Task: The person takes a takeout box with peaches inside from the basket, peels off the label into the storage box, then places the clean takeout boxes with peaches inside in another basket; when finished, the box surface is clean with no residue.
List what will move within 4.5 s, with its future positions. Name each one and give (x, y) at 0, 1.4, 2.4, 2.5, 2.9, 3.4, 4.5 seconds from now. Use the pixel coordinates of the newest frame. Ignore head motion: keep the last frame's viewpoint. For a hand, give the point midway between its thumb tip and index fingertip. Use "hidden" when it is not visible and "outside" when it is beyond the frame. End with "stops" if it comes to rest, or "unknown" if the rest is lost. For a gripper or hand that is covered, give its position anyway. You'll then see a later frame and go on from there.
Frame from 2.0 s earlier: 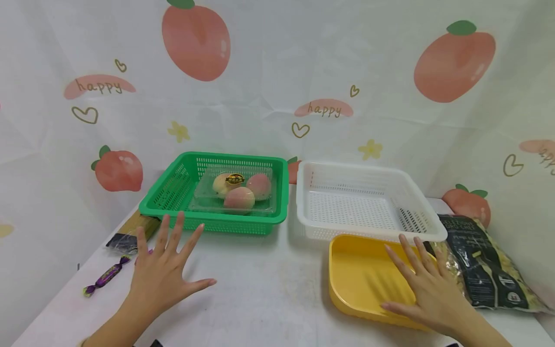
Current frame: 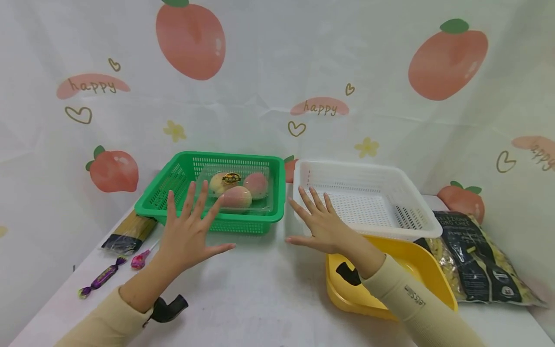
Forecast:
left hand: (225, 221) (204, 194) (194, 160) (195, 162) (201, 171) (201, 175) (201, 176)
right hand: (285, 219) (269, 180) (276, 187) stops

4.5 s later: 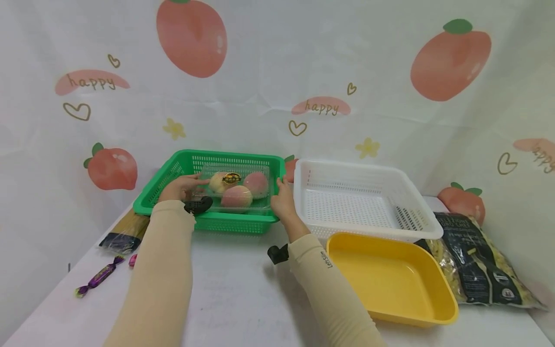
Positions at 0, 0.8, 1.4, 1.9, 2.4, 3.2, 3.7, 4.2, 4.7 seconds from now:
clear plastic takeout box of peaches: (233, 188) (230, 184) (224, 177) (219, 169) (215, 164) (199, 175) (193, 201) (187, 238) (190, 263)
black and gold label sticker: (231, 178) (228, 173) (222, 165) (216, 157) (208, 151) (189, 162) (180, 190) (177, 229) (182, 253)
left hand: (200, 175) (194, 166) (184, 160) (174, 157) (163, 155) (139, 168) (125, 196) (117, 231) (124, 253)

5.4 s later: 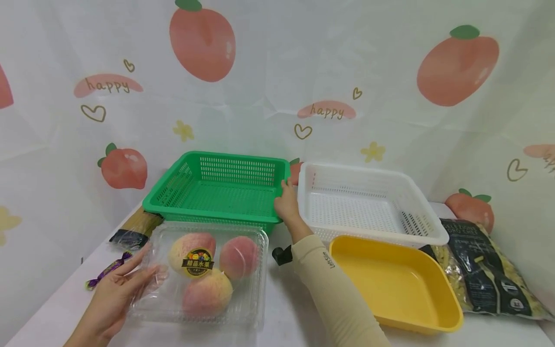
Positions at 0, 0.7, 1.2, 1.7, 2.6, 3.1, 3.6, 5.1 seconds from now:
clear plastic takeout box of peaches: (202, 274) (209, 278) (227, 278) (243, 278) (258, 279) stops
black and gold label sticker: (198, 262) (205, 266) (226, 266) (240, 264) (256, 260) stops
left hand: (147, 257) (157, 261) (177, 259) (192, 258) (207, 263) (217, 247) (231, 239) (232, 240)
right hand: (280, 189) (272, 187) (263, 196) (269, 211) (250, 249) (247, 251) stops

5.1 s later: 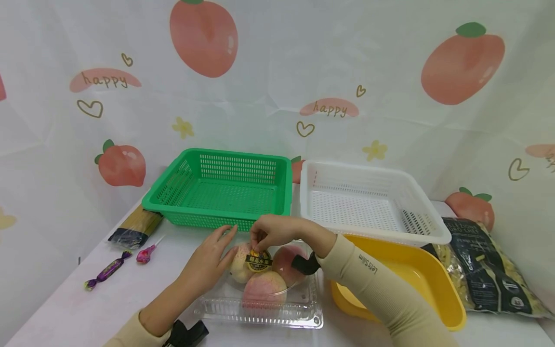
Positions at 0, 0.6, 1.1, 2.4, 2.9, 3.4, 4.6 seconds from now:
black and gold label sticker: (259, 260) (258, 260) (259, 259) (304, 241) (329, 250) (354, 260) (371, 281)
right hand: (253, 253) (258, 256) (260, 256) (305, 238) (325, 244) (345, 253) (370, 276)

